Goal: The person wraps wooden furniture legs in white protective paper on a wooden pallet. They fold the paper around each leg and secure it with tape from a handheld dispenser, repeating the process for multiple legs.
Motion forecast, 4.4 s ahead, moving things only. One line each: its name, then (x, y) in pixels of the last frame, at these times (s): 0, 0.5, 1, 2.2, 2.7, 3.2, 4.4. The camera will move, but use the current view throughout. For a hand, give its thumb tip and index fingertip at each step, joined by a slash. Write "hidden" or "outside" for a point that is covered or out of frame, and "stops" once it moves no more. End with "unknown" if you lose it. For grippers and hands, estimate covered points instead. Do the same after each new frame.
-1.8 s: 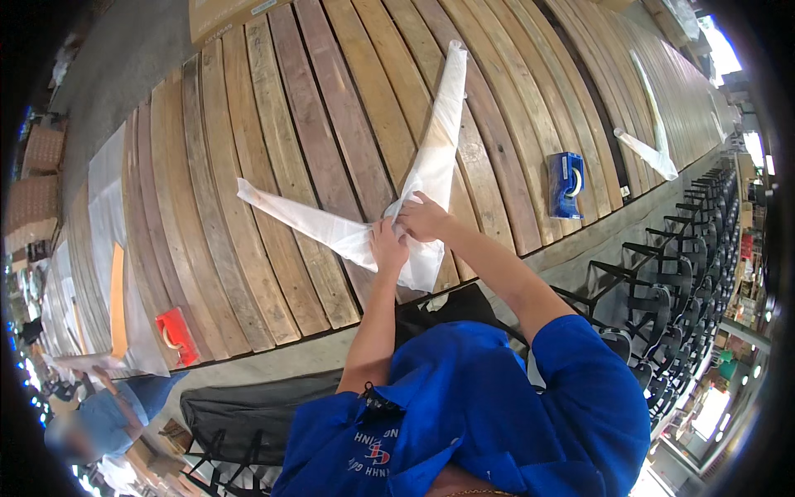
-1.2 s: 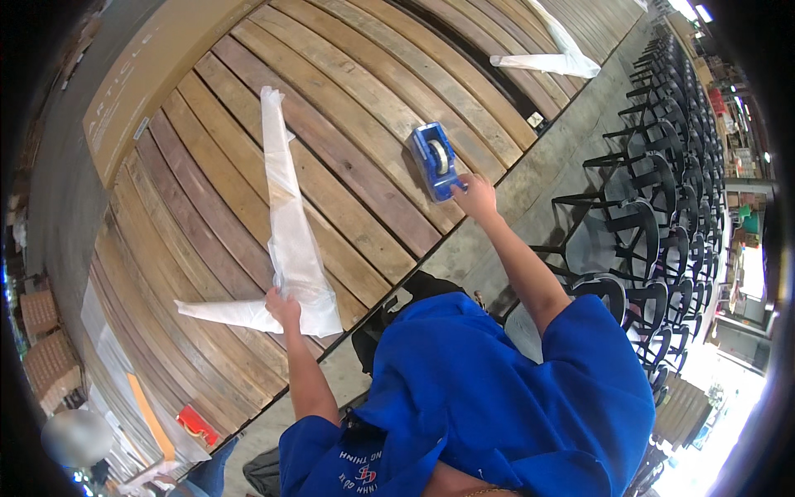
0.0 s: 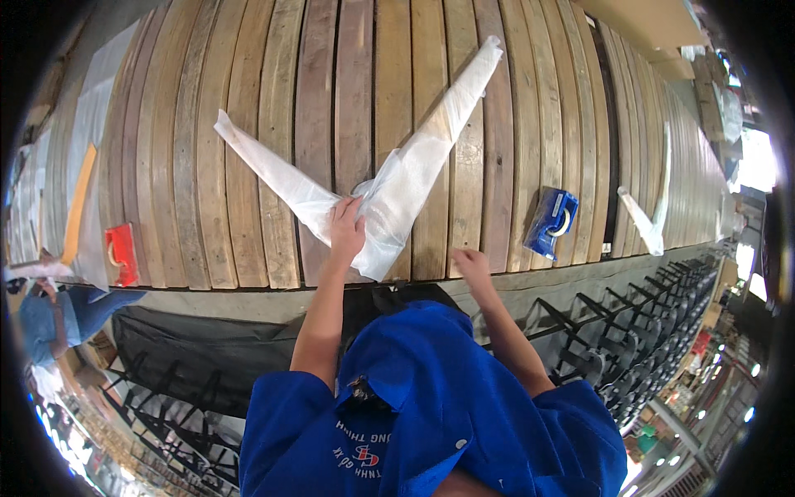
V-shaped wooden leg wrapped in white: (395, 199) (379, 212) (381, 201) (409, 199) (602, 430) (631, 485) (689, 287)
left hand: (360, 219)/(359, 199) (367, 223)/(368, 211) (373, 224)/(370, 204) (289, 159)/(259, 170) (476, 380)/(323, 229) (591, 436)/(635, 392) (643, 271)/(639, 257)
right hand: (455, 254)/(456, 257) (371, 189)/(387, 180) (382, 203)/(412, 206) (416, 160)/(454, 179) (584, 395)/(599, 382) outside (698, 268)/(703, 277)

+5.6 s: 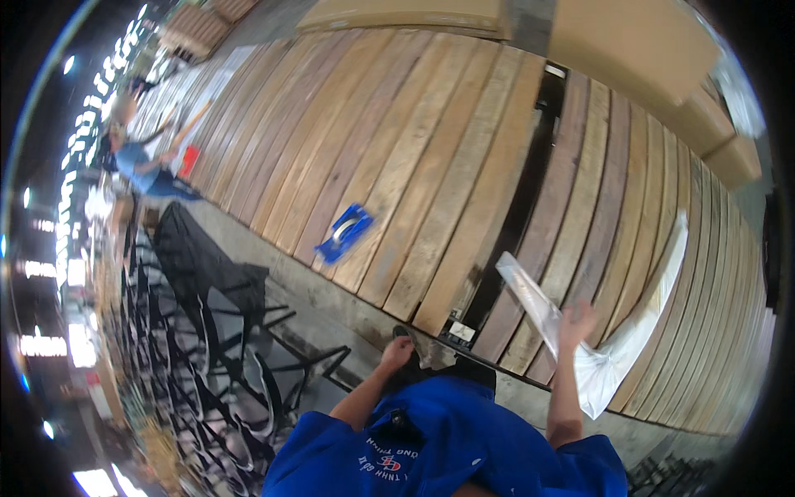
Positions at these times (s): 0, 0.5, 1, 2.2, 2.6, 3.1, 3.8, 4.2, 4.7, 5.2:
V-shaped light wooden furniture leg: (188, 130) (188, 130) (188, 130) (188, 130) (188, 130) (188, 130) (188, 130) (188, 131) (179, 121) (192, 103)
blue tape dispenser: (344, 232) (354, 232) (376, 229) (215, 191) (207, 167) (200, 156) stops
left hand: (413, 344)/(412, 339) (327, 338)/(335, 337) (99, 348)/(106, 313) (73, 212)/(69, 209) (79, 180)/(76, 177) unknown
right hand: (570, 308)/(581, 303) (377, 232)/(398, 230) (374, 210)/(400, 206) (219, 188)/(230, 177) (210, 164)/(220, 156) (200, 153)/(211, 145) (187, 135)/(195, 143) (191, 131)/(194, 138) (188, 120)/(193, 118) (205, 100)/(211, 94)

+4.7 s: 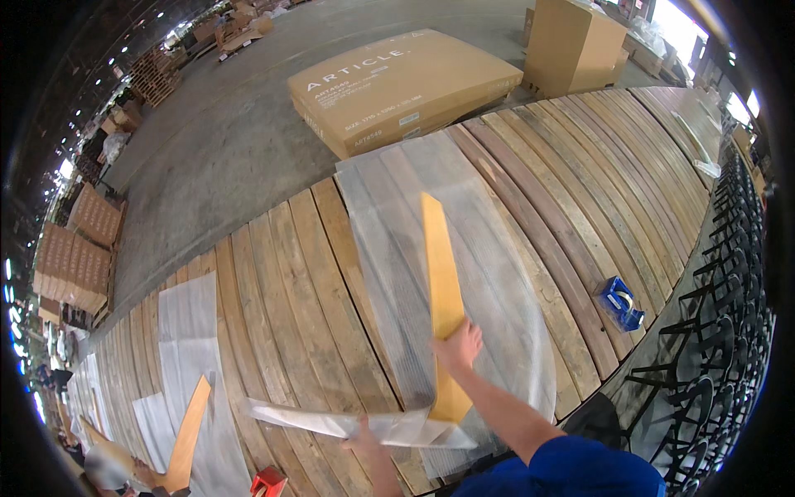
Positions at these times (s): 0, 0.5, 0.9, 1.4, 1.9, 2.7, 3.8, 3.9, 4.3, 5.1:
V-shaped light wooden furniture leg: (451, 354) (430, 290) (441, 287) (441, 287) (441, 287) (441, 287) (441, 287) (441, 287) (441, 287) (418, 262)
white translucent wrapping sheet: (453, 292) (453, 292) (453, 292) (460, 304) (447, 292) (448, 275) (424, 264) (420, 270) (411, 282) (395, 255)
left hand: (365, 416)/(349, 430) (388, 379)/(369, 382) (427, 433)/(402, 429) (435, 462)/(425, 460) (403, 424)/(407, 418) (453, 342)/(455, 322) (428, 333)/(434, 311) (415, 358)/(422, 335) (479, 338)/(474, 320) (438, 299)/(414, 285)
right hand: (437, 342)/(466, 319) (413, 279)/(434, 252) (498, 346)/(527, 326) (533, 411)/(546, 398) (517, 337)/(510, 342) (507, 333)/(530, 328) (457, 365)/(456, 356) (450, 378)/(453, 371) (449, 389)/(447, 382) (406, 258)/(427, 237)

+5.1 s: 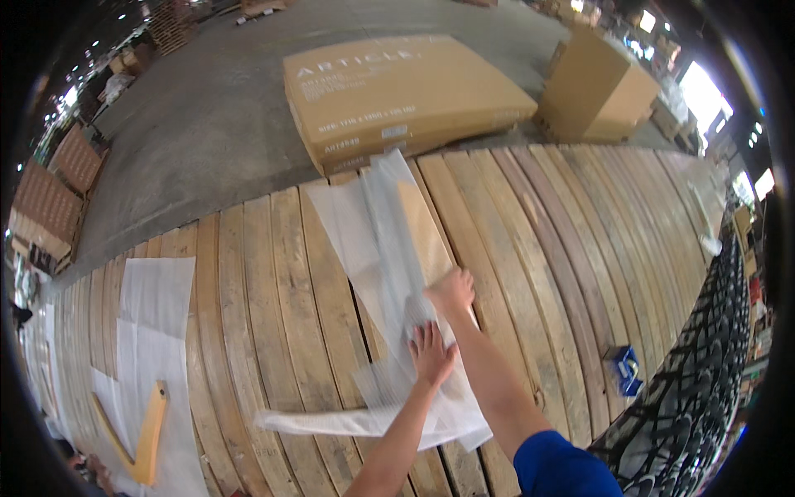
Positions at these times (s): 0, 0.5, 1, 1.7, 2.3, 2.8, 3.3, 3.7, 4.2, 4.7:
V-shaped light wooden furniture leg: (447, 304) (496, 409) (511, 493) outside outside hidden hidden hidden hidden outside
white translucent wrapping sheet: (404, 280) (501, 287) (540, 371) (624, 466) outside outside outside hidden hidden outside
left hand: (455, 345)/(430, 323) (490, 448)/(472, 415) outside/(492, 475) outside/(488, 479) outside outside outside outside outside outside
right hand: (427, 292)/(454, 272) (464, 442)/(524, 413) (570, 315)/(470, 317) unknown

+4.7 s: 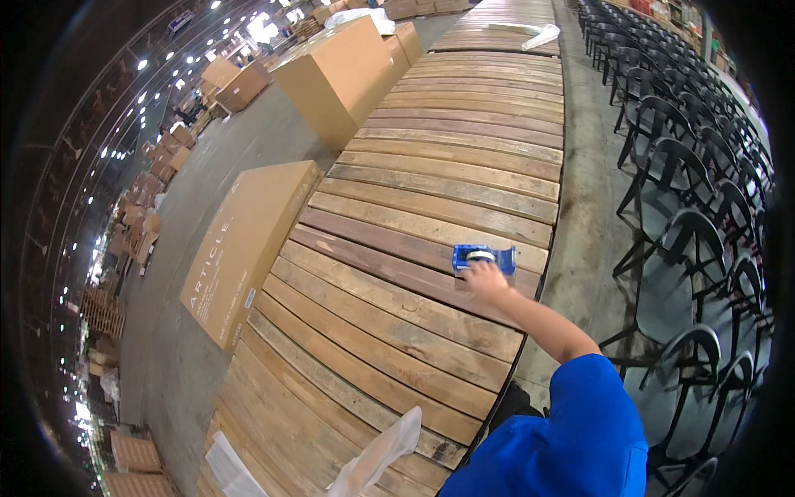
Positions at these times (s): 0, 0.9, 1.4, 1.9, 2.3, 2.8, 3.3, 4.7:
V-shaped light wooden furniture leg: (373, 460) (350, 487) outside outside outside outside outside (341, 406)
white translucent wrapping sheet: (376, 456) (346, 492) outside outside outside outside outside (286, 395)
blue tape dispenser: (483, 260) (457, 323) (468, 324) stops
left hand: outside outside outside outside outside outside outside (369, 441)/(379, 432)
right hand: (463, 308)/(459, 282) (469, 335)/(480, 336) (492, 331)/(496, 334) (496, 342)/(497, 340) (506, 341)/(503, 337) (336, 478)/(350, 483) outside (362, 438)/(354, 422)

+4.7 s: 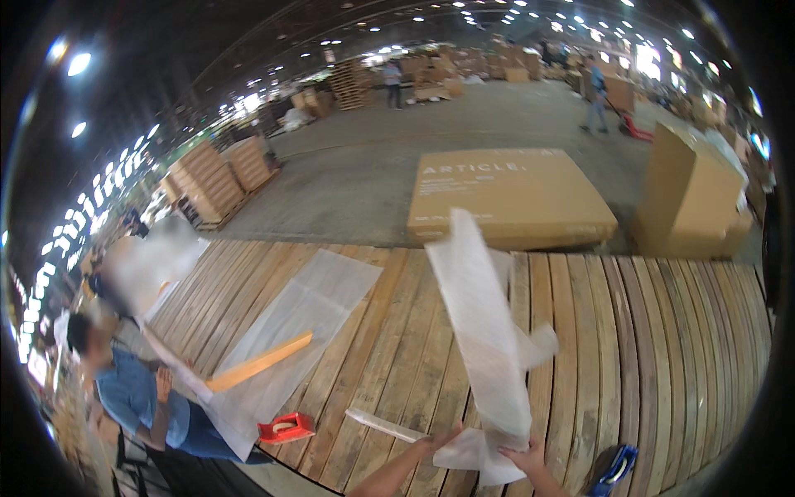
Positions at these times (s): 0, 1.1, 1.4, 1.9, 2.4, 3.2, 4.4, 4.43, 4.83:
V-shaped light wooden furniture leg: (503, 404) (511, 446) (502, 449) (495, 463) (497, 463) (482, 462) (484, 475) (486, 473) (493, 465)
white translucent wrapping sheet: (487, 342) (526, 399) (518, 412) (505, 438) (504, 443) (494, 436) (495, 451) (494, 451) (502, 440)
left hand: (463, 437)/(470, 439) (454, 485)/(453, 478) (457, 483)/(451, 474) (456, 476)/(450, 473) (464, 479)/(457, 474) (458, 485)/(449, 478) (452, 495)/(454, 490) (453, 495)/(455, 490) (463, 494)/(465, 491)
right hand: (496, 451)/(506, 434) (513, 449)/(525, 438) (505, 447)/(515, 444) (497, 465)/(508, 462) (466, 488)/(466, 482) (533, 493)/(531, 489) outside outside (476, 494)/outside

